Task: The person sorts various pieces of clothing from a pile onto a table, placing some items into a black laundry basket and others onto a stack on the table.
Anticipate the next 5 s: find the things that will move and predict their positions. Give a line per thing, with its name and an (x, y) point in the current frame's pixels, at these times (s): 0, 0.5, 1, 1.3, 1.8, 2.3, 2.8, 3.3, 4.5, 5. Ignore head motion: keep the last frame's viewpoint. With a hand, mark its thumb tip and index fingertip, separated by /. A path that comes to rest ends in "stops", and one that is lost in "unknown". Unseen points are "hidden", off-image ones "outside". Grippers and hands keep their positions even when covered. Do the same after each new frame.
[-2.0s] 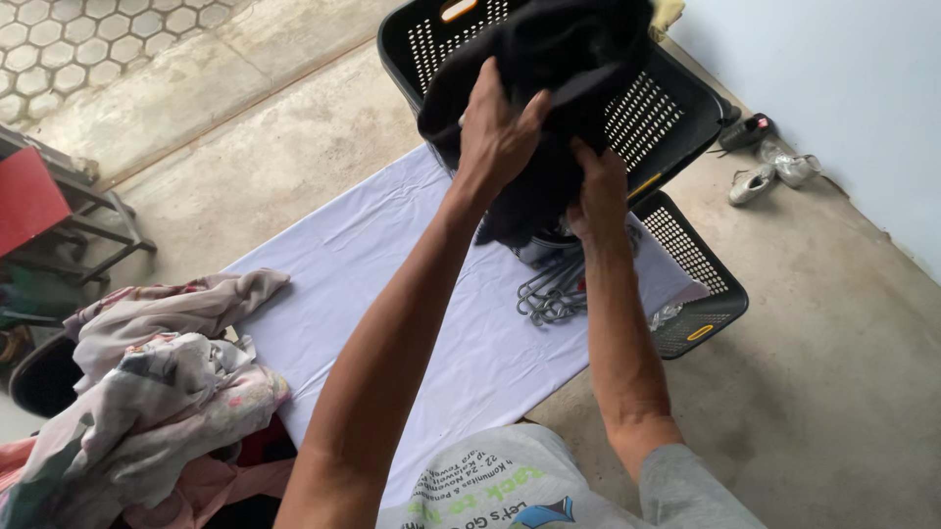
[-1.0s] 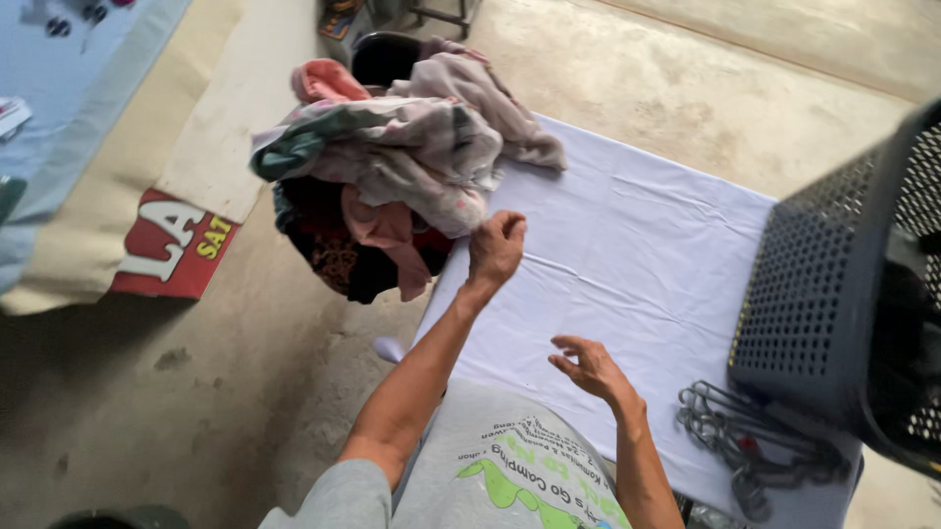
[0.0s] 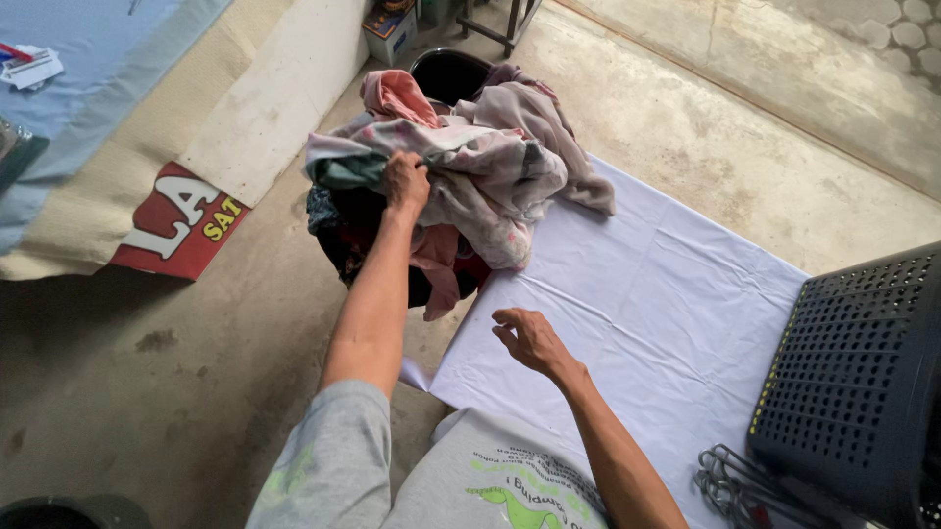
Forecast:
white and pink floral garment: (463, 176) (443, 161) (446, 191) (449, 186) (450, 182) (447, 170) (486, 209) (521, 292) (562, 366) (584, 356)
dark green garment: (353, 169) (401, 201) (439, 246) (473, 250) (469, 243) (451, 230) (538, 181) (561, 235) hidden hidden
gray plastic hanger: hidden hidden hidden hidden hidden hidden hidden hidden (599, 334) (682, 371)
red clothespin: hidden hidden hidden hidden hidden hidden hidden hidden (605, 368) (661, 392)
left hand: (424, 165)/(419, 152) (467, 209)/(463, 206) (476, 259)/(475, 249) (438, 222)/(415, 221) (445, 220)/(412, 223) (428, 191)/(423, 200) (523, 261)/(525, 251) (435, 212)/(478, 211) (554, 360)/(580, 362) (643, 372)/(668, 328)
right hand: (496, 330)/(494, 317) (494, 199)/(469, 208) (482, 233)/(478, 224) (495, 234)/(489, 221) (496, 234)/(492, 234) (471, 229)/(469, 227) (533, 217)/(521, 212) (598, 288)/(590, 276) (613, 361)/(627, 318) (705, 391)/(702, 373)

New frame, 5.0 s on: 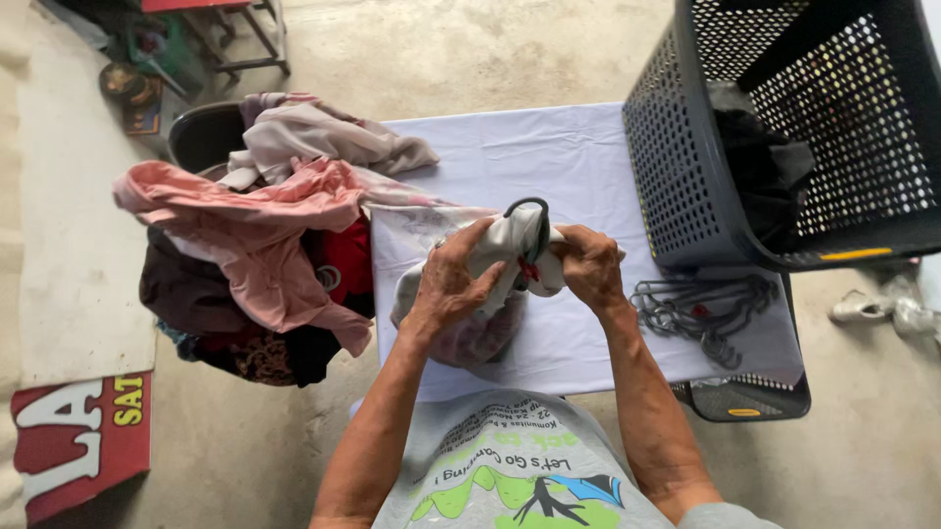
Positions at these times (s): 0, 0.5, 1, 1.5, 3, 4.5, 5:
white and pink floral garment: (470, 287) (466, 300) (464, 304) (468, 294) (473, 290) (507, 220) (517, 227)
dark green garment: hidden (506, 281) (504, 289) (504, 287) (496, 270) (535, 249) (523, 244)
gray plastic hanger: (529, 242) (486, 231) (484, 234) (484, 237) (477, 240) (581, 180) (553, 207)
red clothespin: (528, 270) (502, 256) (497, 254) (498, 260) (681, 317) (657, 322) (657, 322)
left hand: (500, 267)/(489, 220) (470, 245)/(467, 249) (468, 246)/(466, 255) (466, 250)/(462, 256) (452, 258)/(452, 255) (445, 183)/(449, 165) (433, 168)/(444, 153)
right hand: (561, 243)/(549, 232) (521, 251)/(535, 237) (499, 260)/(503, 255) (503, 264)/(505, 259) (659, 309)/(681, 316) (600, 196)/(606, 182) (614, 195)/(610, 188)

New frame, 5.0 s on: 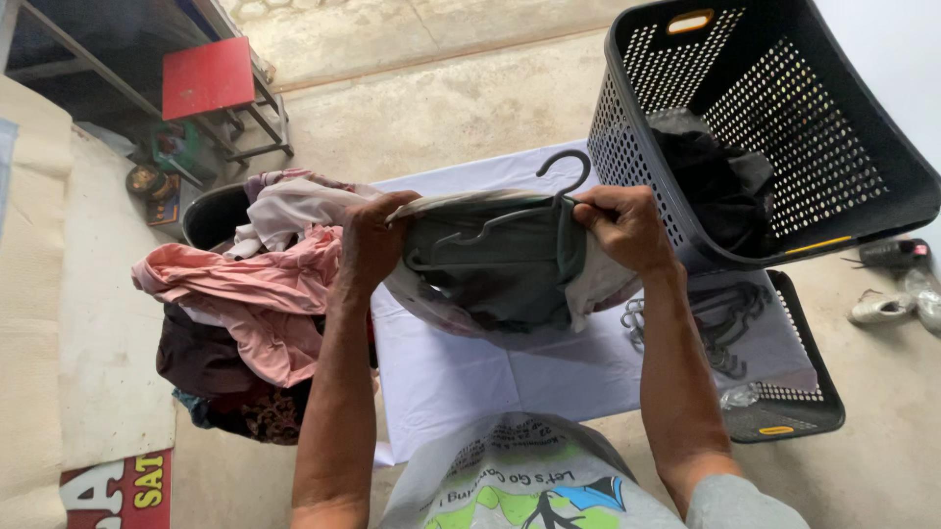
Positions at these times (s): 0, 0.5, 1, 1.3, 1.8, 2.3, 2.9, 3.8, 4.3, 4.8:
white and pink floral garment: (493, 250) (535, 290) (516, 296) (502, 269) (509, 268) (528, 298) (583, 289) (585, 302) (558, 287) (563, 212)
dark green garment: (500, 264) (498, 275) (468, 289) (469, 291) (475, 303) (506, 315) (542, 296) (663, 325) (618, 306) (545, 275)
gray plastic hanger: (522, 228) (462, 239) (406, 229) (415, 226) (437, 230) (510, 245) (629, 321) (690, 314) stops
left hand: (410, 209)/(418, 194) (496, 268)/(491, 248) (440, 230)/(449, 226) (455, 232)/(465, 232) (465, 247)/(467, 236) (507, 261)/(501, 261) (535, 249)/(525, 254) (674, 313)/(657, 310) (637, 286)/(633, 283) (528, 202)/(543, 187)
right hand: (574, 208)/(570, 203) (528, 206)/(518, 221) (500, 245)/(499, 224) (479, 310)/(484, 257) (485, 302)/(496, 249) (552, 291)/(547, 279) (649, 360)/(634, 358) (705, 338)/(698, 335) (636, 297)/(642, 278) (605, 224)/(601, 216)

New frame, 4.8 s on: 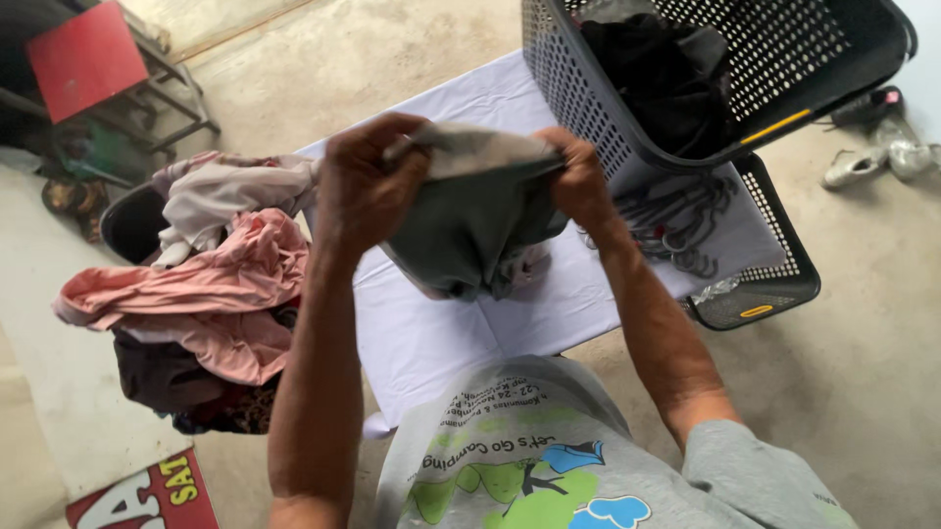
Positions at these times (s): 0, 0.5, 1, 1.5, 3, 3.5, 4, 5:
white and pink floral garment: (478, 154) (397, 120) (373, 168) (367, 127) (406, 239) (419, 259) (452, 316) (459, 262)
dark green garment: (473, 228) (420, 206) (458, 171) (475, 162) (425, 197) (536, 127) (452, 173) (610, 26)
left hand: (427, 156)/(438, 134) (297, 107)/(294, 94) (342, 165)/(313, 143) (203, 111)/(212, 123) (365, 223)/(351, 205) (338, 242)/(335, 229) (450, 270)/(442, 240) (391, 260)/(386, 251)
right hand: (532, 154)/(526, 146) (527, 91)/(529, 80) outside outside (471, 157)/(466, 162) (633, 8)/(604, 26) (578, 55)/(528, 70) outside

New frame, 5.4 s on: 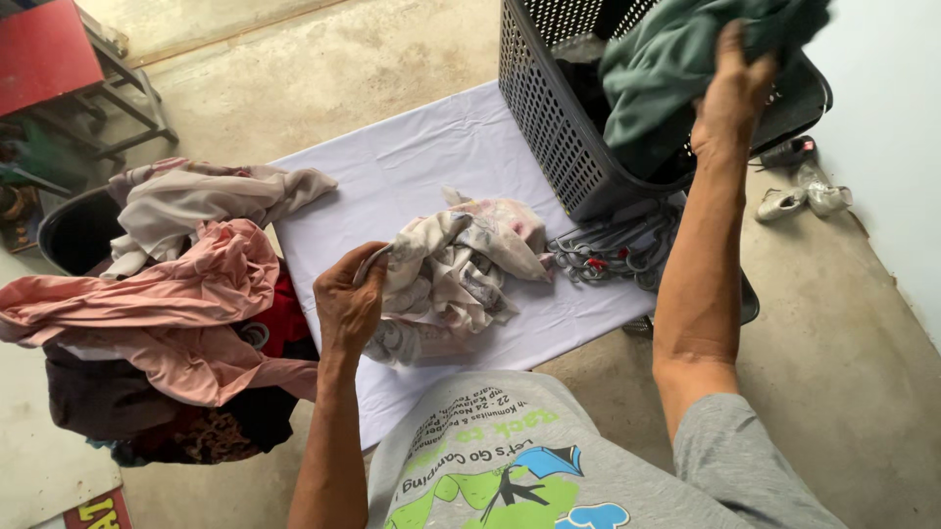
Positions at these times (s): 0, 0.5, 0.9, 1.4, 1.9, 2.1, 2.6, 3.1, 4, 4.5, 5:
white and pink floral garment: (463, 267) (466, 282) (445, 245) (459, 259) (502, 238) (521, 217) (521, 214) (504, 190) (500, 214) (532, 208) (526, 207)
dark green garment: (691, 66) (656, 136) stops
left hand: (386, 259)/(387, 245) (452, 249)/(456, 230) (405, 226)/(396, 216) (368, 194)/(363, 193) (405, 180)/(404, 168) (409, 170)/(406, 162) (414, 138)/(412, 141) (359, 83)/(361, 77) (368, 136)/(373, 137) (494, 281)/(491, 279) (511, 264)/(482, 221)
right hand: (738, 32)/(764, 29) (477, 265)/(473, 209) (460, 198)/(460, 198) (494, 245)/(488, 208) (556, 190)/(544, 181) (594, 124)/(601, 118) (636, 133)/(634, 128) (593, 153)/(603, 147) (607, 154)/(592, 153) (628, 120)/(620, 124) (606, 133)/(593, 141)

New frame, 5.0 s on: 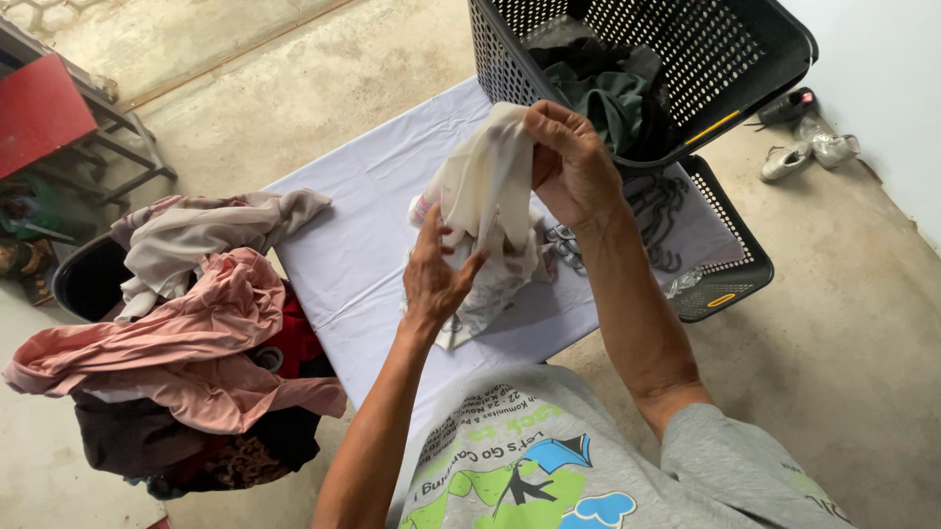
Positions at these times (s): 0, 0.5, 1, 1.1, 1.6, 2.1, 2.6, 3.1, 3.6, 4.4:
white and pink floral garment: (482, 198) (488, 171) (474, 188) (472, 189) (473, 216) (449, 246) (454, 246) (456, 245) (508, 206) (703, 18)
left hand: (483, 256)/(448, 218) (476, 200)/(481, 199) (441, 170)/(449, 154) (438, 171)/(447, 155) (467, 204)/(475, 197) (452, 289)/(407, 227) (475, 257)/(462, 237) (480, 284)/(460, 250) (468, 303)/(452, 270) (492, 294)/(489, 270)
right hand: (540, 112)/(530, 123) (474, 256)/(493, 185) (482, 276)/(507, 224) (485, 294)/(508, 237) (460, 254)/(480, 214) (496, 245)/(482, 236) (522, 235)/(499, 238) (531, 251)/(480, 247) (539, 218)/(539, 195) (681, 26)/outside

